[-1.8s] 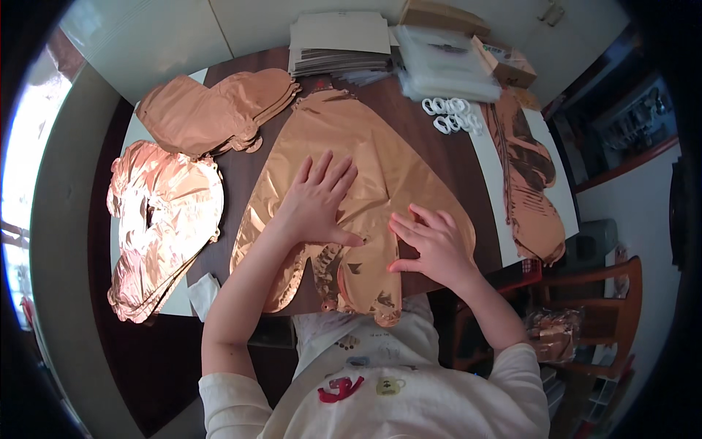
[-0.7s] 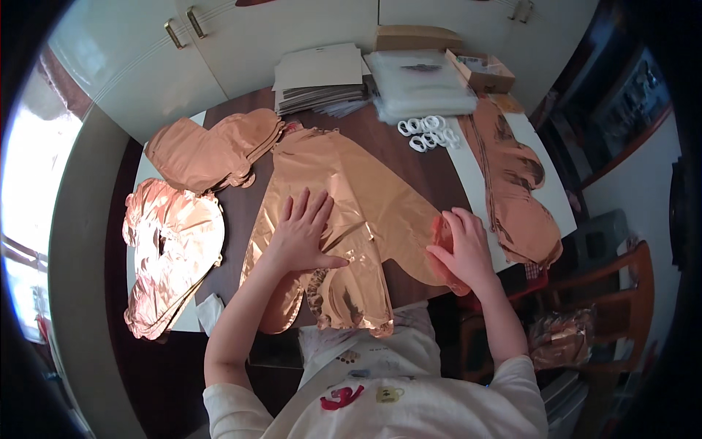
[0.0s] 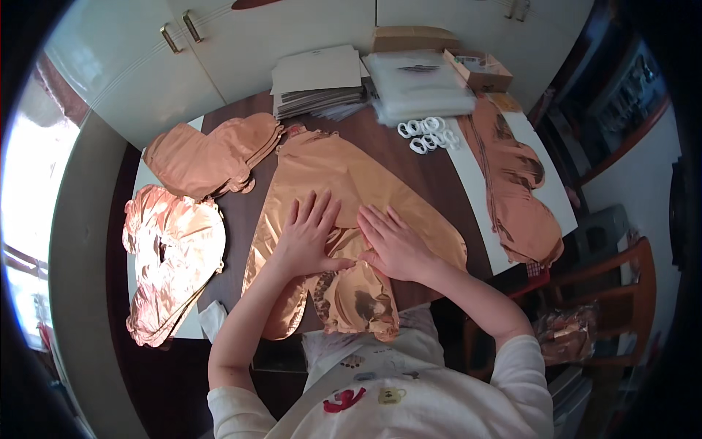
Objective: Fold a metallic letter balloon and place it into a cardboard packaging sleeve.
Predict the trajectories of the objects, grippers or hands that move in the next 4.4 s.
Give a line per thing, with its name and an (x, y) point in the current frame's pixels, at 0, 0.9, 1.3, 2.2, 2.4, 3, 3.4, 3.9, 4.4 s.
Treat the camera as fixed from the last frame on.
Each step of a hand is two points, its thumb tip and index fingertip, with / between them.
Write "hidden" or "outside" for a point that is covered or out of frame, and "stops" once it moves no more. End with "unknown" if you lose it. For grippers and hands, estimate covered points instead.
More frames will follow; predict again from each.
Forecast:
rose gold foil letter balloon: (342, 225) (337, 228) (337, 229) (336, 228) (337, 227) (339, 229) (340, 228) (340, 227) (317, 231)
left hand: (348, 265)/(334, 200) (336, 249)/(323, 204) (330, 239)/(329, 209) (351, 255)/(341, 203) (355, 279)/(344, 209) (356, 280)/(353, 218) unknown
right hand: (360, 255)/(361, 216) (350, 261)/(343, 222) (350, 263)/(342, 224) (351, 261)/(344, 224) (354, 259)/(348, 224) (440, 258)/(461, 225) (443, 260)/(457, 243) (434, 252)/(448, 233) (374, 293)/(378, 251)

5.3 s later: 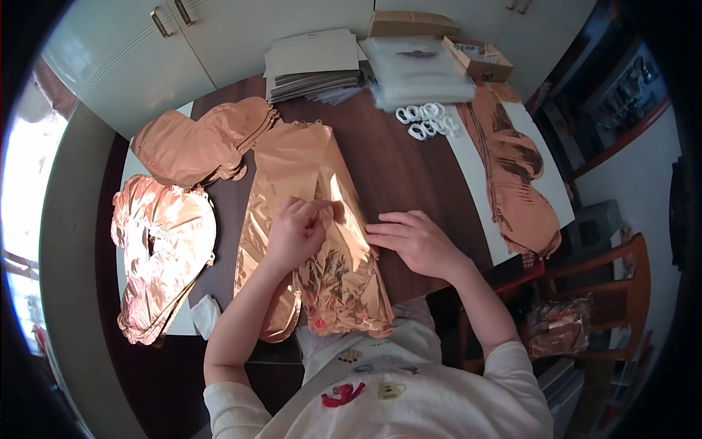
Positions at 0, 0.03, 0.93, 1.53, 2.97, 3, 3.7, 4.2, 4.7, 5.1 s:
left hand: (316, 220)/(325, 202) (316, 221)/(326, 203) (320, 228)/(334, 202) (332, 156)/(319, 151) (332, 161)/(319, 162) (332, 161)/(319, 162) (331, 157)/(328, 134) (356, 194)/(344, 163) (353, 203)/(331, 135) (354, 205)/(332, 134)
right hand: (393, 243)/(371, 238) (393, 243)/(371, 239) (394, 252)/(376, 250) (399, 253)/(378, 252) (397, 250)/(378, 251) (397, 250)/(378, 252) (399, 250)/(377, 252) (397, 252)/(378, 253) (398, 243)/(378, 242) (390, 228)/(366, 227)

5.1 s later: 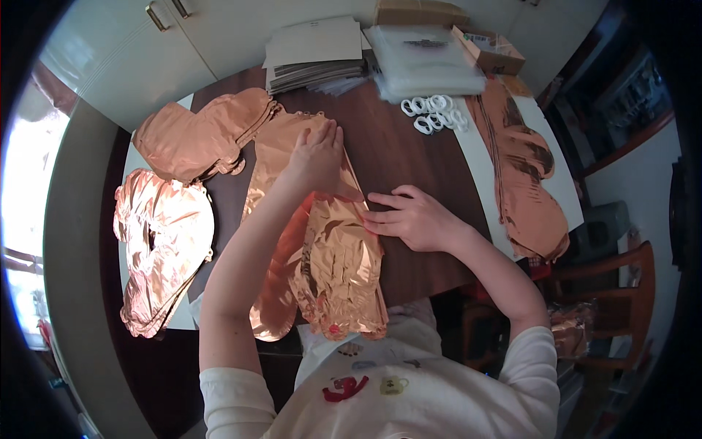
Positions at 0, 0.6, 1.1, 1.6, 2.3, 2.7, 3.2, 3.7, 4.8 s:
left hand: (356, 200)/(335, 126) (356, 195)/(333, 124) (341, 148)/(313, 85) (330, 127)/(295, 82) (362, 234)/(363, 215) (339, 156)/(334, 149) (296, 181)/(290, 150) (290, 256)/(274, 202) (315, 248)/(308, 192)
right hand: (392, 225)/(368, 224) (403, 255)/(381, 254) (401, 256)/(378, 255) (391, 261)/(373, 255) (395, 253)/(376, 251) (397, 252)/(379, 251) (403, 247)/(383, 244) (337, 187)/(340, 145) (333, 204)/(345, 151)

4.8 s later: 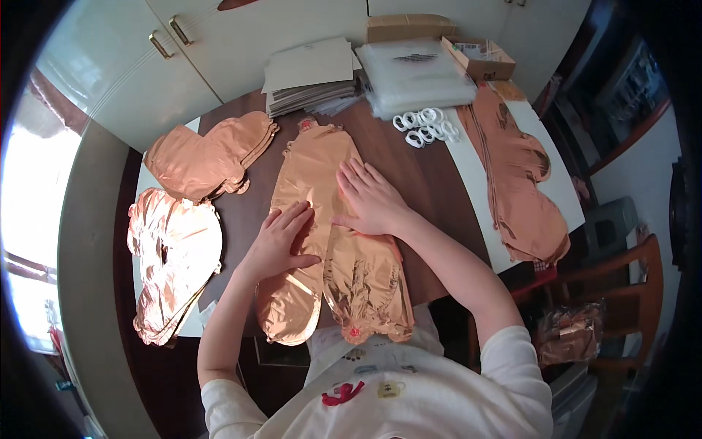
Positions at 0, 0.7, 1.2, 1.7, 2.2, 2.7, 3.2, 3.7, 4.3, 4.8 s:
rose gold foil letter balloon: (332, 225) (331, 224) (329, 225) (323, 228) (343, 225) stops
left hand: (317, 261)/(309, 208) (319, 263)/(317, 213) (277, 322)/(260, 314) (276, 329)/(278, 325) (390, 309)/(386, 298) (357, 269)/(342, 236) (320, 226)/(302, 187) (314, 212)/(293, 167) (332, 278)/(314, 215) (335, 279)/(316, 219)

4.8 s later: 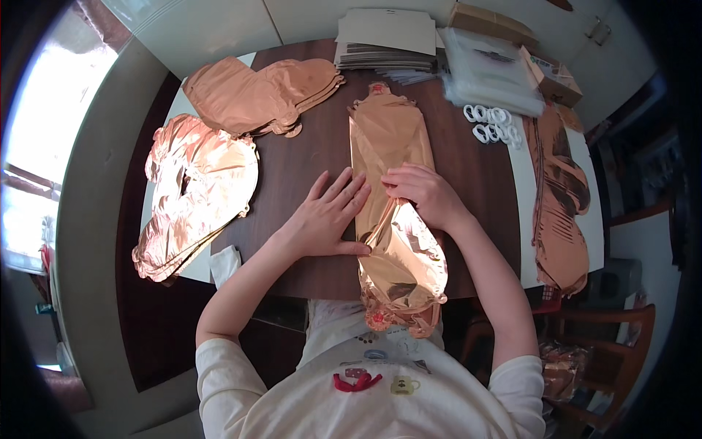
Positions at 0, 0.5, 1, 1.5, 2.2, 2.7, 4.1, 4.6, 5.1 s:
left hand: (369, 250)/(364, 183) (365, 270)/(366, 191) (359, 241)/(363, 162) (360, 202)/(349, 130) (359, 184)/(345, 116) (361, 182)/(346, 115) unknown
right hand: (396, 201)/(391, 191) (395, 203)/(389, 191) (395, 200)/(392, 194) (395, 200)/(391, 194) (411, 223)/(398, 216) (434, 292)/(417, 280) (434, 289)/(428, 281) (433, 287)/(430, 282) (437, 293)/(431, 288)

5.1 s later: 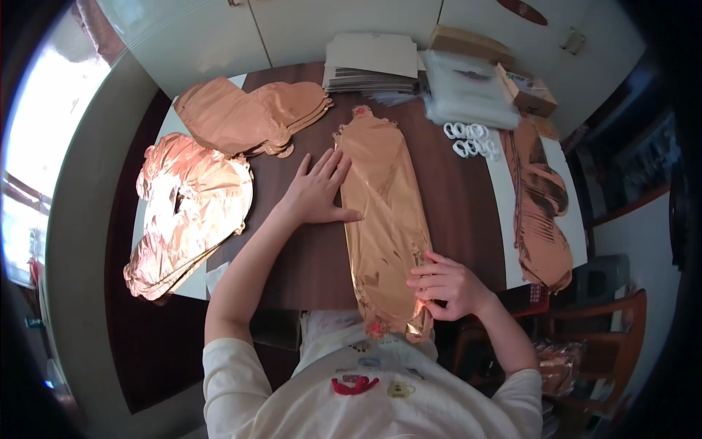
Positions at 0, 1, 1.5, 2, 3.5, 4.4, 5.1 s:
left hand: (359, 220)/(343, 155) (360, 220)/(343, 157) (356, 221)/(343, 160) (355, 220)/(342, 158) (379, 247)/(368, 187) (371, 230)/(355, 172) (347, 192)/(332, 142)
right hand: (428, 300)/(422, 295) (391, 146)/(393, 130) (391, 174)/(394, 148) (393, 245)/(395, 202) (393, 252)/(384, 218) (393, 241)/(393, 202) (391, 243)/(380, 216)

